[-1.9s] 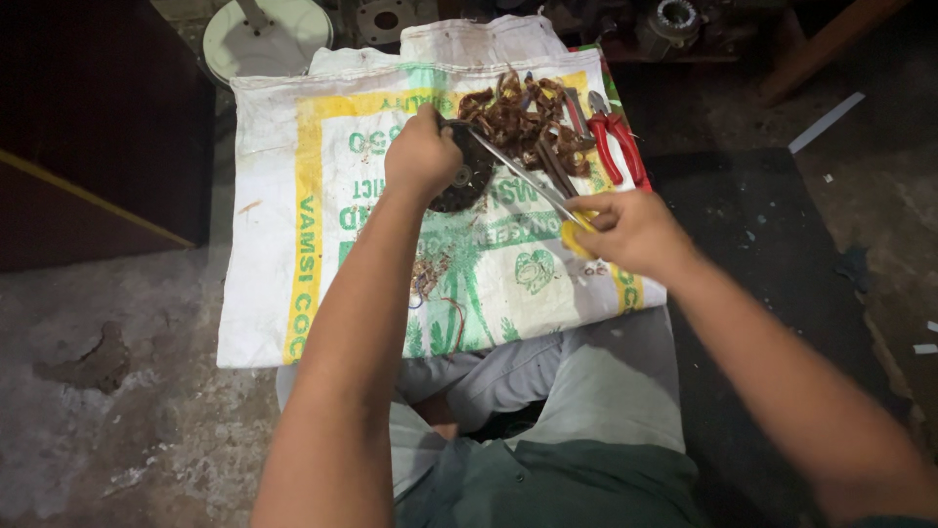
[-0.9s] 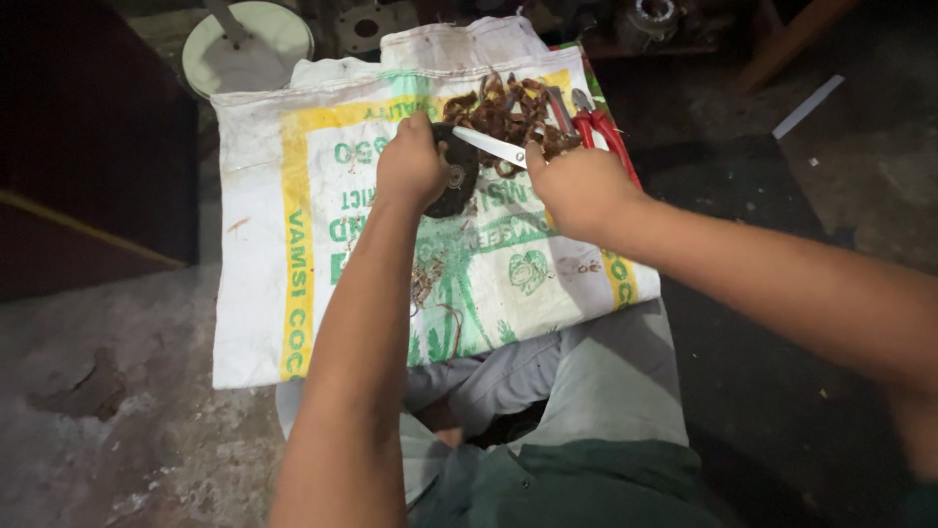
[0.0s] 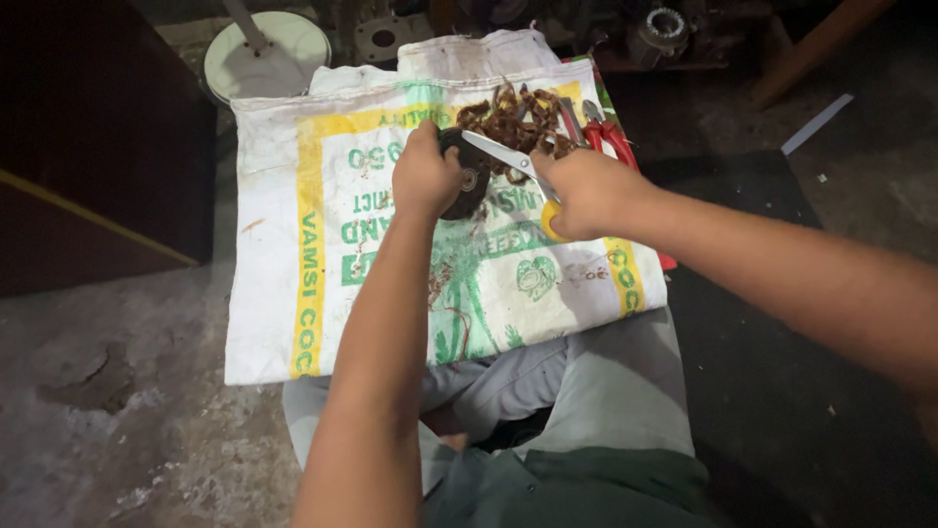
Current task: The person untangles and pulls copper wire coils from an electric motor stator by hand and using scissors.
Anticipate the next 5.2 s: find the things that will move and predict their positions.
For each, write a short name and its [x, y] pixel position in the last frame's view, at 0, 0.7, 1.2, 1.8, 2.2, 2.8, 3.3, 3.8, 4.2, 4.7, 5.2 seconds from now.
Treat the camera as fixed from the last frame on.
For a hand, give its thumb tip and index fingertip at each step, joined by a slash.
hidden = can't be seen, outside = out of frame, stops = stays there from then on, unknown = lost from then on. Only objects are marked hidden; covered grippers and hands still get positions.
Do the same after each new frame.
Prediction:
dark round motor stator: [460, 176] [462, 175] [462, 173] [463, 175] [464, 173] [466, 174] [462, 178] [464, 179] [483, 175] [479, 175] [473, 171]
yellow-handled scissors: [528, 166] [531, 160] [504, 140] [508, 144] [517, 133] [551, 138] [580, 161] [568, 135] [585, 139] stops
curled brown sandpaper piece: [557, 184] [557, 184] [557, 184] [557, 184] [557, 184] [557, 184] [557, 184] [557, 184] [526, 147] [499, 148] hidden
left hand: [454, 149]/[435, 135] [458, 147]/[440, 144] [457, 146]/[439, 145] [457, 147]/[439, 144] [460, 148]/[435, 144] [462, 150]/[439, 150] [458, 156]/[439, 143] [461, 163]/[444, 147] [468, 185]/[474, 162] [472, 188]/[470, 154] [486, 182]/[477, 158]
right hand: [564, 214]/[543, 152] [528, 203]/[526, 141] [508, 169]/[514, 124] [506, 172]/[520, 112] [527, 165]/[537, 115] [554, 181]/[567, 137] [589, 210]/[587, 172] [588, 174]/[577, 157] [541, 174]/[542, 149] [499, 159]/[500, 131] [488, 146]/[482, 139]

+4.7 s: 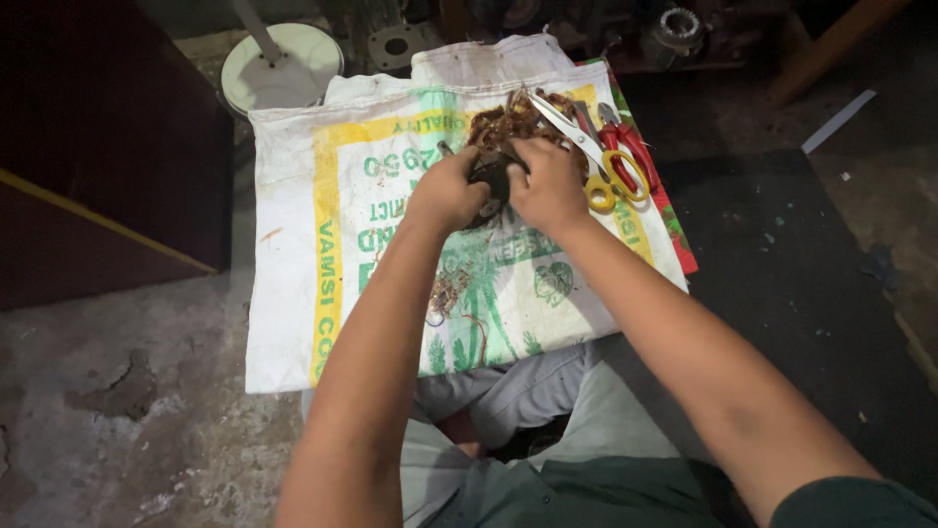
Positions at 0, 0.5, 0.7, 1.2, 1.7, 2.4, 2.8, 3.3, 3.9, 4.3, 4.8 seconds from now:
curled brown sandpaper piece: [510, 153] hidden hidden hidden hidden hidden hidden hidden hidden hidden [543, 171]
left hand: [483, 191]/[480, 158] [496, 185]/[487, 162] [497, 183]/[486, 165] [494, 177]/[490, 157] [500, 177]/[488, 154] [503, 170]/[492, 163] [501, 180]/[493, 157] stops
right hand: [509, 162]/[509, 135] [498, 149]/[491, 143] [514, 151]/[516, 147] [503, 158]/[499, 150] [524, 154]/[530, 142] [511, 171]/[496, 157] [518, 159]/[509, 139] [512, 149]/[513, 142] [509, 161]/[509, 155] [525, 153]/[518, 157] [528, 180]/[529, 164]

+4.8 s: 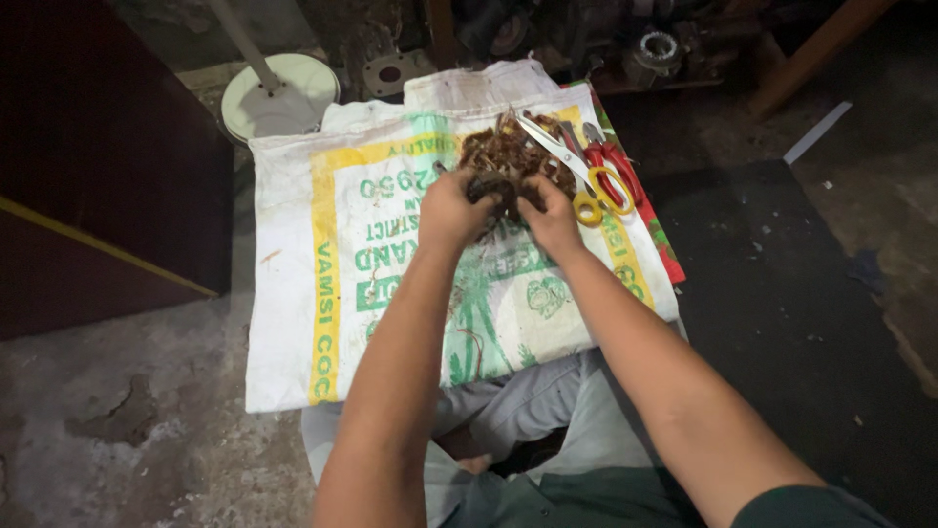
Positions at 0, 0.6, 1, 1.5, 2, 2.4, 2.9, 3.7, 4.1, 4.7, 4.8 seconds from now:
left hand: [493, 202]/[482, 186] [517, 206]/[489, 193] [489, 192]/[486, 187] [505, 198]/[493, 173] [496, 196]/[488, 191] stops
right hand: [516, 201]/[517, 186] [519, 201]/[522, 187] [513, 208]/[514, 187] [523, 209]/[531, 175] [512, 172]/[504, 177] [513, 171]/[510, 176] [537, 163]/[527, 169] [531, 162]/[530, 166] [513, 168]/[516, 165] [522, 164]/[514, 166] [508, 175]/[510, 169]

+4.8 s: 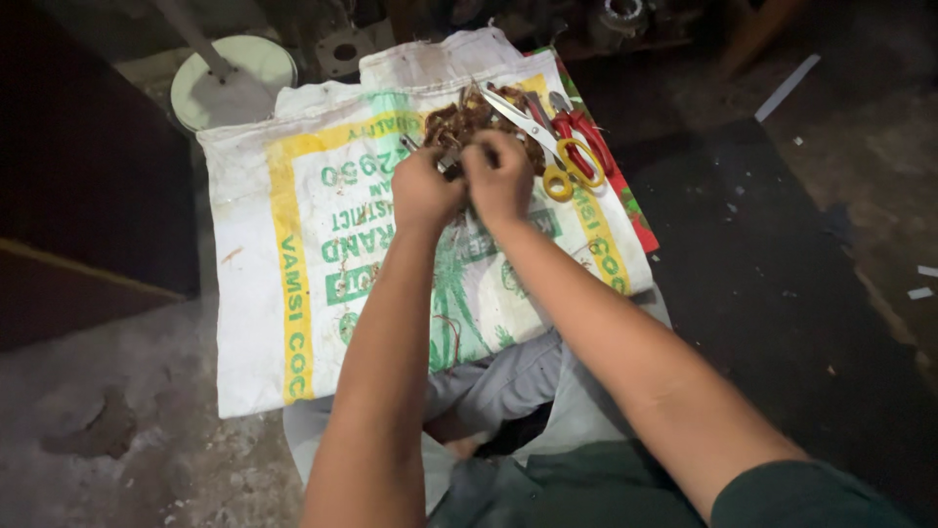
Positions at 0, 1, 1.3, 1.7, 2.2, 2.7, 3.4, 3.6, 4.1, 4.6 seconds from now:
dark round motor stator: [453, 166] [464, 171] [468, 177] [468, 179] [450, 176] [468, 181] [460, 175] [444, 172] [455, 174] [464, 182]
left hand: [460, 177]/[451, 158] [460, 185]/[448, 163] [459, 189]/[454, 167] [460, 189]/[457, 169] [462, 181]/[450, 169] [460, 193]/[452, 171] [456, 189]/[445, 170] [459, 175]/[453, 152] [455, 186]/[443, 164] [460, 198]/[446, 170]
right hand: [475, 156]/[477, 151] [481, 142]/[479, 142] [477, 144]/[474, 148] [474, 149]/[470, 153] [458, 154]/[457, 155] [498, 150]/[475, 157] [486, 159]/[471, 152] [456, 187]/[445, 172] [479, 164]/[478, 153] [489, 153]/[469, 159]

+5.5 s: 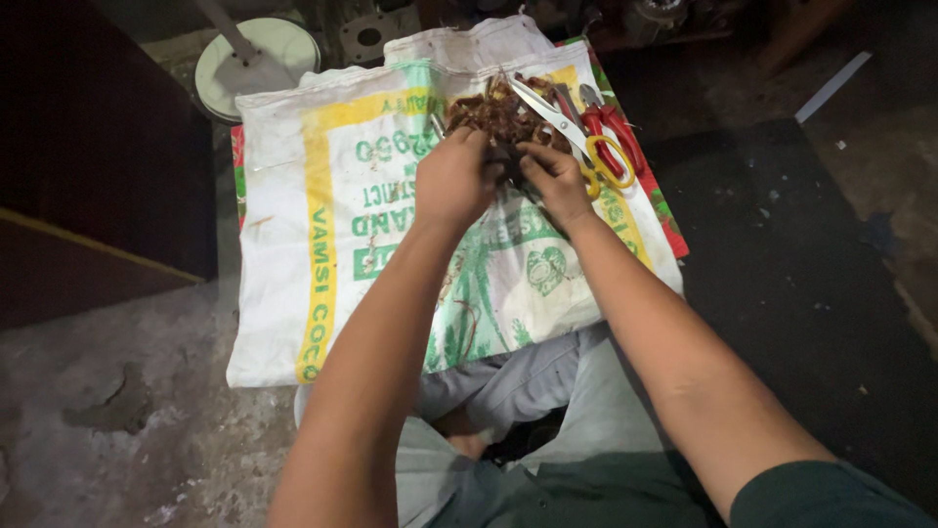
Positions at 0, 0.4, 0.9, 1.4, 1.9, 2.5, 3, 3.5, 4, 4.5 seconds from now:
dark round motor stator: [500, 163] [475, 171] [433, 179] [501, 154] [502, 157] [494, 154] [489, 155] [491, 156] stops
curled brown sandpaper piece: [523, 175] [524, 168] [516, 161] [544, 142] [528, 151] hidden hidden hidden [524, 147] [511, 143]
left hand: [497, 169]/[483, 154] [482, 160]/[475, 133] [424, 172]/[420, 151] [483, 154]/[480, 123] [489, 166]/[480, 150] [488, 160]/[484, 140] [496, 159]/[483, 141] [485, 165]/[475, 143] stops
right hand: [520, 164]/[515, 150] [516, 182]/[512, 160] [522, 170]/[522, 153] [541, 149]/[541, 136] [539, 137]/[526, 130] [515, 135]/[511, 133] [503, 148]/[505, 132] [508, 151]/[514, 140] [534, 95]/[510, 133] [497, 97]/[512, 131]

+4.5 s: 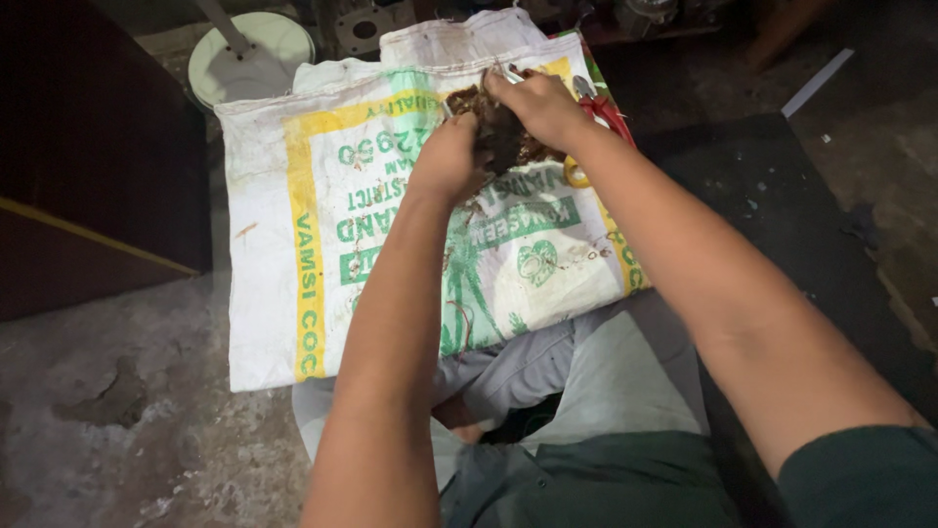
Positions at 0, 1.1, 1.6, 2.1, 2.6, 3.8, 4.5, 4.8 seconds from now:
right hand: [494, 84]/[510, 118] [493, 91]/[491, 97] [500, 105]/[491, 106] [506, 118]/[505, 116] [515, 90]/[501, 98] [510, 108]/[515, 106] [499, 95]/[492, 100] [507, 108]/[515, 103]

